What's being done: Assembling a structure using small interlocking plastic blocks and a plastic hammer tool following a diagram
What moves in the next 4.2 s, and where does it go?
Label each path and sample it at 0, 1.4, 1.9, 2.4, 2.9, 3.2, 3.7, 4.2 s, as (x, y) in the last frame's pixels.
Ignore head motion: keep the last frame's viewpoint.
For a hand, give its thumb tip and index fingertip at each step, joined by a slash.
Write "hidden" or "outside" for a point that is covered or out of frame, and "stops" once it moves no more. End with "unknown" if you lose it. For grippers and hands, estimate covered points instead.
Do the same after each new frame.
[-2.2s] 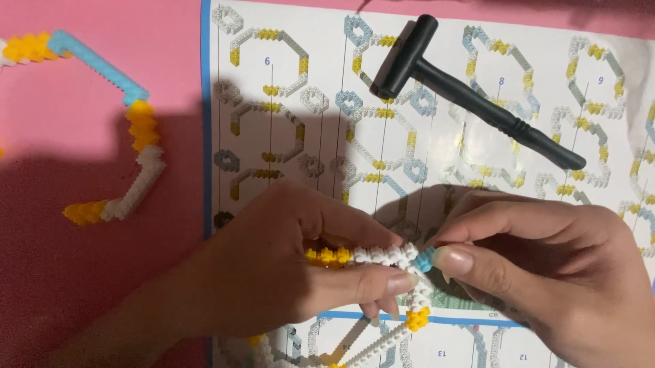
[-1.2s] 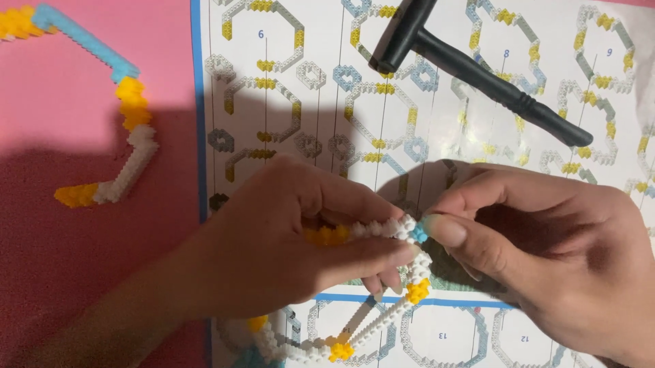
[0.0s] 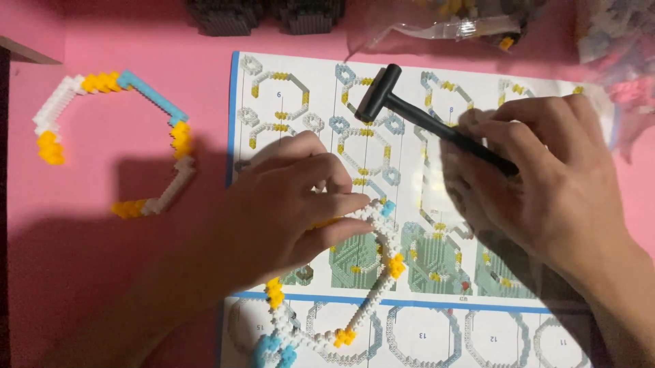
black plastic hammer: (430, 125) (468, 110) (438, 121) stops
white and yellow block ring with blue loop: (330, 278) (325, 277) (330, 297) (349, 299) (348, 231) (356, 253) (374, 275) (378, 292)
small blue block: (387, 209) (388, 207) (414, 242) (437, 250) (462, 258) (478, 263) (473, 307) (481, 311)
left hand: (368, 231)/(368, 207) (368, 222)/(343, 209) (381, 260)/(378, 236) (387, 246)/(383, 178) (440, 322)/(424, 257) (443, 249)/(438, 216) (450, 283)/(411, 316) (458, 294)/(400, 330)
right hand: (448, 156)/(473, 119) (492, 127)/(519, 124) (473, 172)/(493, 157) (442, 245)/(452, 269) (477, 227)/(475, 236) (495, 293)/(489, 287) outside outside

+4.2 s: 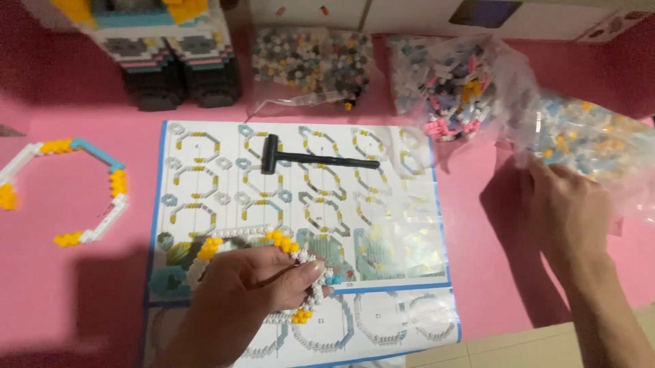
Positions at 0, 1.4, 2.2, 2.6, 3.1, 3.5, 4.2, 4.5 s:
white and yellow block ring with blue loop: (258, 274) (253, 272) (235, 272) (229, 265) stops
small blue block: (334, 279) (327, 274) (313, 271) (301, 260) (301, 262) (301, 262) (303, 265) (298, 264)
small blue block: hidden (396, 265) (320, 260) (322, 252) (317, 252) (313, 254) stops
left hand: (318, 270)/(276, 301) (306, 259)/(307, 276) (298, 263)/(305, 260) (288, 250)/(296, 255) (288, 247)/(299, 250) (288, 249)/(299, 255) (289, 250)/(296, 251) (291, 250)/(289, 269)
right hand: (523, 168)/(519, 168) (402, 264)/(399, 268) (331, 262)/(330, 264) (335, 254)/(326, 254) (326, 251)/(322, 260) (324, 253)/(317, 262) (321, 254)/(326, 274) (320, 255)/(328, 275)

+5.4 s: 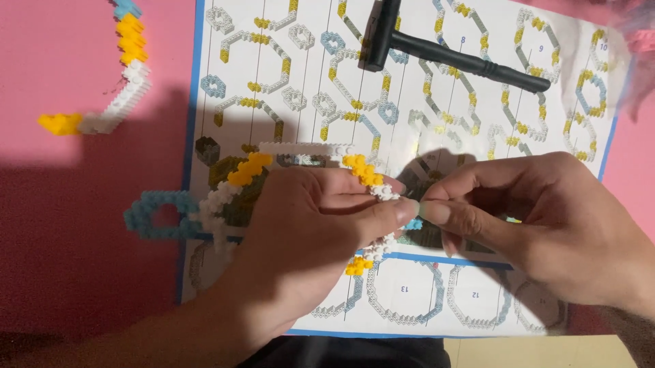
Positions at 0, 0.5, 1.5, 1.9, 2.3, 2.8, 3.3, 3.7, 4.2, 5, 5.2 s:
black plastic hammer: (445, 56) (445, 56) (445, 56) (445, 56) (445, 56) (445, 56) (542, 131) (498, 220) (487, 220) (605, 153) (583, 144)
white and yellow block ring with blue loop: (299, 210) (298, 213) (296, 213) (294, 213) (300, 212) (298, 224) (290, 225) (286, 227) (286, 227) (289, 208) (281, 201)
small blue block: (412, 224) (414, 227) (413, 228) (410, 227) (413, 220) (411, 215) (405, 214) hidden hidden (404, 220) (397, 203)
small blue block: (419, 208) (416, 209) (411, 214) (412, 212) (408, 207) (412, 199) (406, 198) (402, 201) (402, 201) (405, 203) (396, 187)
left hand: (414, 205)/(399, 225) (414, 204)/(400, 225) (402, 202)/(320, 235) (405, 212)/(325, 234) (399, 201)/(345, 238) (388, 296)/(353, 171) (382, 250)/(348, 121) (385, 265)/(367, 135) (383, 267)/(362, 138) (373, 280)/(377, 155) (367, 281)/(381, 141)
right hand: (432, 210)/(420, 225) (428, 213)/(419, 236) (427, 218)/(413, 232) (423, 213)/(424, 242) (425, 206)/(412, 222) (508, 94)/(540, 59) (616, 160)/(597, 162) (577, 230)/(541, 261) (559, 227)/(544, 287) (626, 190)/(628, 196) (608, 174)/(621, 173)

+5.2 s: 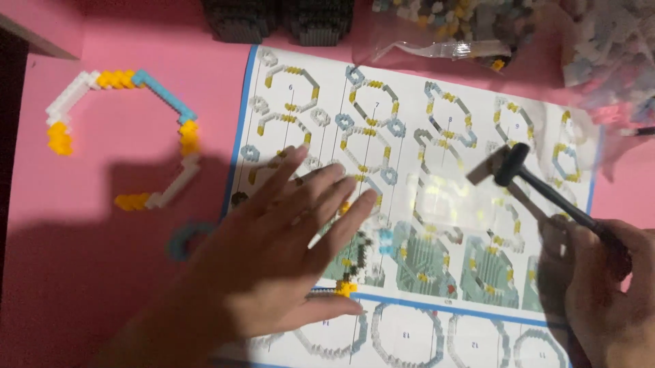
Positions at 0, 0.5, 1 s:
black plastic hammer: (558, 201) (543, 202) (546, 207)
white and yellow block ring with blue loop: (292, 243) (295, 237) (301, 257)
small blue block: (386, 235) (369, 205) (391, 248)
left hand: (362, 318)/(369, 201) (373, 258)/(379, 216) (369, 287)/(403, 249)
right hand: (582, 229)/(595, 228) (564, 235)/(580, 223) (574, 241)/(588, 229)

